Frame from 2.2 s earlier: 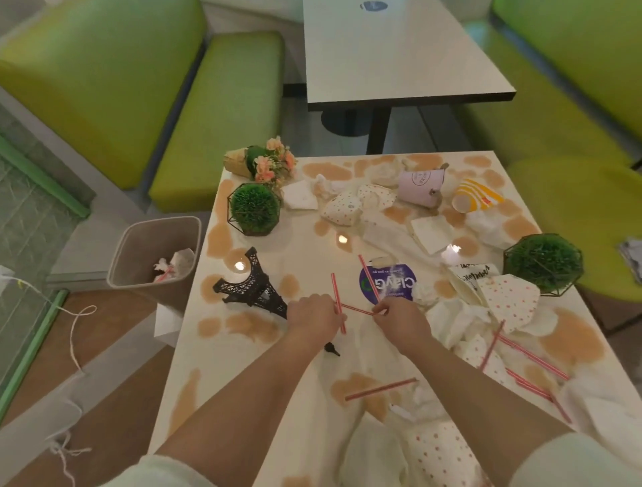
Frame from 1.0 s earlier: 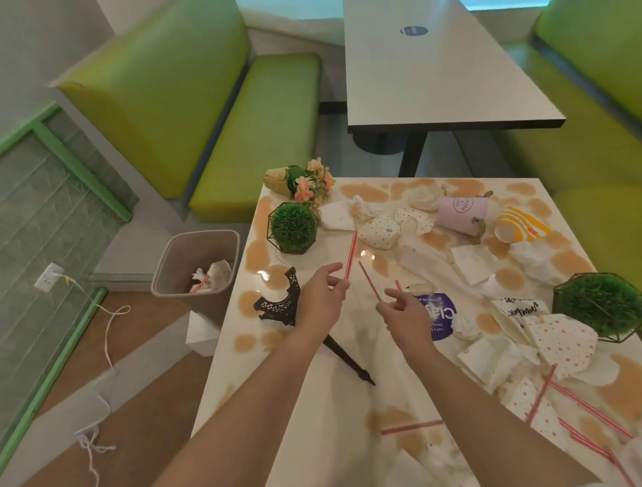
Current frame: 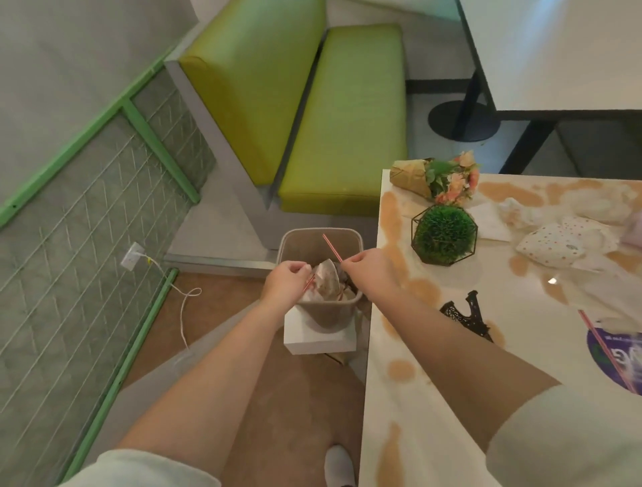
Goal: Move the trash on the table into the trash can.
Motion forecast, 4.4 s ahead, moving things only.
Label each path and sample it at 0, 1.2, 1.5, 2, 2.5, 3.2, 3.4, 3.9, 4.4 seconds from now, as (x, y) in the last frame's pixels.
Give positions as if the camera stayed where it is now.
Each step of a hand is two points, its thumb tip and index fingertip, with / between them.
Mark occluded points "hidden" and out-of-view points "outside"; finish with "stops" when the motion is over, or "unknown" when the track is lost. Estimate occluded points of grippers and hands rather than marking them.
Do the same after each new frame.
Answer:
red striped straw: (607, 350) (607, 350) (607, 350) (596, 349) (588, 335) (432, 259) (360, 258) hidden hidden
small white tissue wad: hidden hidden hidden outside outside (486, 269) (424, 259) (349, 252) hidden
left hand: (307, 264)/(307, 264) (589, 333)/(569, 332) (618, 349)/(597, 351) (613, 350)/(586, 354) (594, 339)/(587, 345) (439, 256)/(433, 250) (361, 253)/(357, 251) (311, 259)/(312, 266) (356, 276)/(356, 282)
right hand: (345, 262)/(343, 272) outside/(630, 375) outside outside outside (478, 266)/(476, 251) (414, 255)/(418, 242) (353, 252)/(351, 243) (390, 288)/(380, 283)

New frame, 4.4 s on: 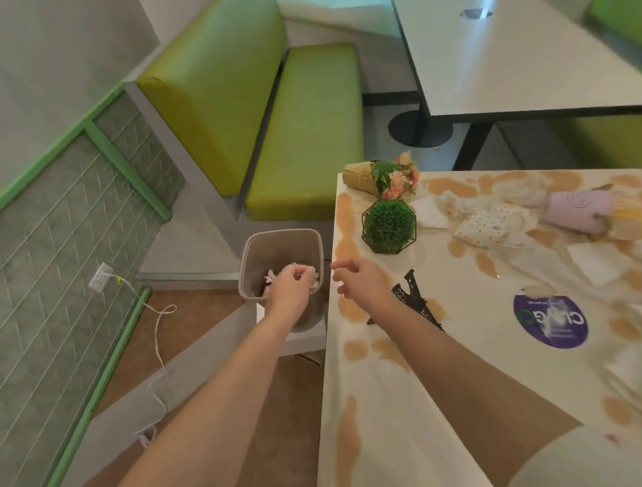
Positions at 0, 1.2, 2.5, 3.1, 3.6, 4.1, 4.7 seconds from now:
flattened polka-dot paper cup: outside outside (538, 426) (342, 316) (282, 265) (285, 279) hidden
crumpled white tissue: outside outside outside (425, 333) (312, 267) (294, 281) hidden
left hand: (310, 266)/(311, 272) outside/(625, 481) (523, 423)/(503, 413) (336, 319)/(320, 315) (268, 261)/(251, 258) (264, 275)/(265, 273) (369, 339)/(370, 343)
right hand: (338, 273)/(330, 269) outside outside (445, 307)/(428, 297) (329, 254)/(323, 238) (305, 268)/(300, 253) (438, 358)/(428, 354)

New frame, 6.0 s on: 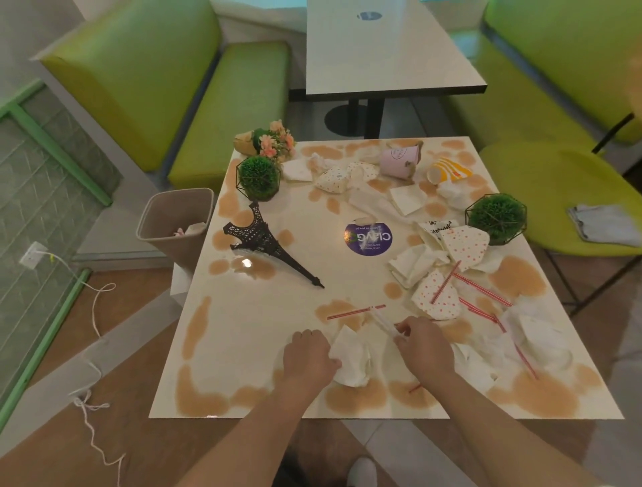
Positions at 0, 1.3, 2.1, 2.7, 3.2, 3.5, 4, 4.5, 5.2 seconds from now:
flattened white paper cup: (350, 356) (177, 208) (168, 228) stops
white plastic spoon: (385, 323) (171, 187) hidden hidden hidden hidden hidden hidden hidden
red striped straw: (355, 312) (355, 312) (355, 312) (355, 312) (355, 312) (374, 305) (378, 305) (340, 273) (188, 214)
red striped straw: (410, 318) (410, 318) (410, 318) (410, 318) (410, 321) (409, 323) (407, 324) (387, 284) (213, 207)
left hand: (339, 354)/(322, 343) (143, 196)/(135, 190) (158, 198)/(163, 206) (290, 253)/(289, 259) (356, 306)/(353, 304) (371, 300)/(369, 296) (374, 297)/(367, 296) (349, 254)/(345, 253) (179, 194)/(181, 187)
right hand: (398, 333)/(399, 329) (176, 189)/(184, 186) (184, 190)/(180, 191) (317, 264)/(314, 270) (403, 311)/(402, 312) (423, 319)/(418, 317) (423, 321)/(418, 318) (382, 274)/(384, 267) (215, 196)/(213, 191)

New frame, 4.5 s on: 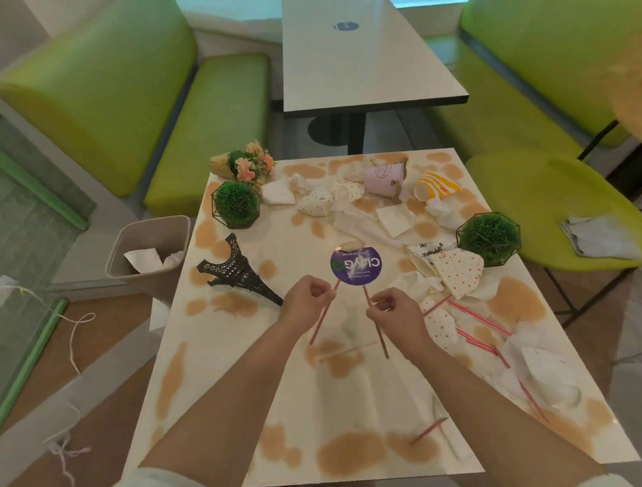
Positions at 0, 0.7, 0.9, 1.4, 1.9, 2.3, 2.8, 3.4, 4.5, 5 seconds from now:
red striped straw: (324, 313) (167, 259) (137, 244) (137, 252) hidden hidden hidden hidden hidden hidden
red striped straw: (376, 322) (176, 246) (152, 239) (130, 222) (139, 254) hidden hidden hidden hidden hidden
red striped straw: (428, 431) (428, 431) (428, 431) (428, 431) (428, 431) (428, 431) (428, 431) (417, 423) (411, 349) (290, 289)
folded white paper napkin: (451, 432) (451, 432) (451, 432) (451, 432) (451, 432) (451, 432) (451, 432) (451, 432) (459, 403) (323, 300)
left hand: (334, 290)/(329, 288) (142, 233)/(145, 225) (118, 223)/(122, 218) (115, 226)/(118, 221) (122, 232)/(129, 231) (206, 252)/(209, 258) (344, 333)/(344, 339) (439, 412)/(430, 400) (409, 370)/(408, 369) (287, 299)/(284, 287)
right hand: (370, 311)/(372, 303) (183, 235)/(180, 229) (156, 228)/(160, 221) (134, 214)/(130, 205) (157, 231)/(152, 228) (243, 268)/(237, 267) (380, 363)/(368, 356) (482, 427)/(483, 411) (474, 397)/(477, 386) (335, 301)/(342, 294)

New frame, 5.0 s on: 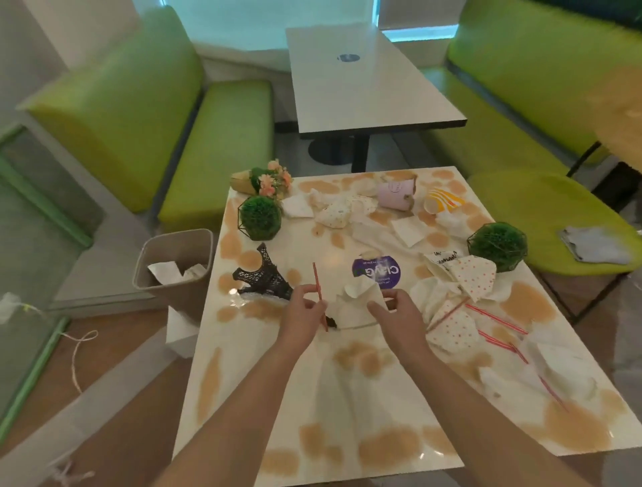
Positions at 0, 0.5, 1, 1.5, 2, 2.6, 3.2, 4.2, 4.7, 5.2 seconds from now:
red striped straw: (320, 294) (178, 248) hidden hidden hidden hidden hidden hidden hidden hidden
folded white paper napkin: (358, 301) (235, 241) (201, 236) (191, 259) stops
red striped straw: (448, 314) (448, 314) (448, 314) (448, 314) (448, 314) (448, 314) (446, 313) (425, 300) (319, 267) (177, 250)
flattened polka-dot paper cup: (454, 327) (454, 327) (454, 327) (454, 327) (454, 327) (454, 327) (454, 327) (439, 324) (344, 286) (207, 258)
small crumpled white tissue: (502, 385) (502, 385) (502, 385) (502, 385) (502, 385) (502, 385) (481, 376) (466, 336) (377, 288) (248, 259)
left hand: (323, 302)/(319, 291) (189, 256)/(183, 250) (151, 235)/(152, 239) (157, 246)/(160, 252) (268, 268)/(268, 272) (417, 341)/(414, 340) (445, 331)/(436, 322) (431, 305)/(423, 308) (321, 269)/(321, 274) (171, 241)/(176, 248)
right hand: (371, 301)/(377, 295) (231, 236)/(241, 230) (190, 228)/(199, 223) (188, 254)/(186, 250) (297, 286)/(291, 281) (460, 364)/(453, 353) (497, 389)/(495, 380) (470, 334)/(468, 327) (375, 286)/(375, 279) (235, 251)/(237, 243)

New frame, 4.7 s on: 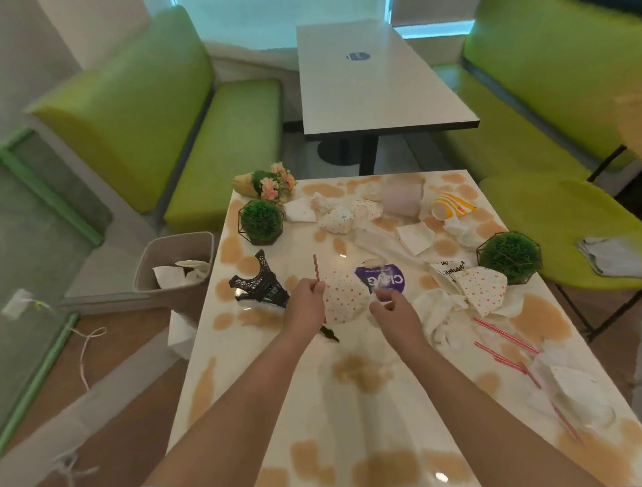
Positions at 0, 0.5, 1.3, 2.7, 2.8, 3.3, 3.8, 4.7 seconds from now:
red striped straw: (318, 276) (176, 257) (159, 253) hidden hidden hidden hidden hidden
flattened polka-dot paper cup: (344, 296) (207, 264) (192, 279) stops
small crumpled white tissue: (378, 299) (242, 264) (194, 265) hidden hidden hidden hidden hidden
square folded white napkin: (299, 210) (299, 210) (299, 210) (299, 210) (299, 210) (299, 210) (306, 209) (303, 176)
crumpled stained white tissue: (322, 203) (322, 203) (322, 203) (322, 203) (322, 203) (322, 203) (320, 202) (324, 170)
left hand: (319, 279)/(319, 284) (167, 248)/(172, 254) (149, 245)/(154, 248) (209, 230)/(213, 240) (230, 224)/(233, 234) (293, 198)/(294, 195) (307, 211)/(297, 196) (293, 173)/(290, 168)
right hand: (374, 300)/(375, 291) (229, 259)/(233, 251) (176, 253)/(181, 247) (244, 233)/(236, 230) (268, 230)/(261, 227) (326, 202)/(321, 200) (326, 196)/(332, 193) (328, 171)/(332, 174)

